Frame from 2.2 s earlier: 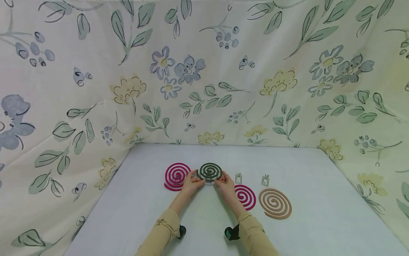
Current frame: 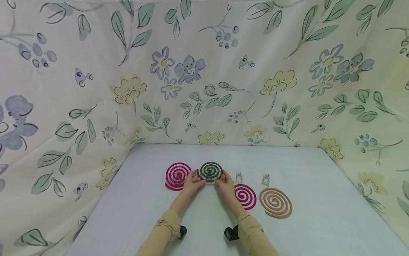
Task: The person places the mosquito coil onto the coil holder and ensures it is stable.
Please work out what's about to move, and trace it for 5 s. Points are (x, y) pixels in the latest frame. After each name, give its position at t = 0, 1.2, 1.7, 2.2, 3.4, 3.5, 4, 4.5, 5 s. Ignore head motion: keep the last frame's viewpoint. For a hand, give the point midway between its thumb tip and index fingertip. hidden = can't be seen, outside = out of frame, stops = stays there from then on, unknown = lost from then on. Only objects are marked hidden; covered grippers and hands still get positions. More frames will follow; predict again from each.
left hand: (201, 177) (200, 176) (200, 176) (199, 177) (209, 193) (213, 192) (228, 192) (232, 198) (230, 198)
right hand: (219, 176) (219, 176) (219, 177) (220, 177) (231, 187) (235, 188) (252, 193) (253, 197) (252, 200)

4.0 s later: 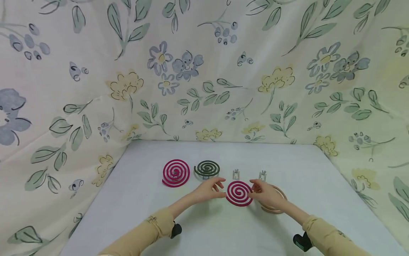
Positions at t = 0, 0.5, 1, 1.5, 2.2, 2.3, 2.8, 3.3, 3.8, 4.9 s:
magenta mosquito coil: (239, 193) (240, 193) (239, 193) (240, 193) (239, 192) (239, 191) (239, 177) (239, 170) (240, 164) (239, 164)
left hand: (226, 189) (229, 194) (227, 194) (228, 195) (228, 192) (228, 191) (228, 176) (230, 170) stops
right hand: (249, 190) (251, 194) (249, 196) (248, 197) (248, 195) (249, 194) (250, 180) (251, 172) (252, 168) (250, 171)

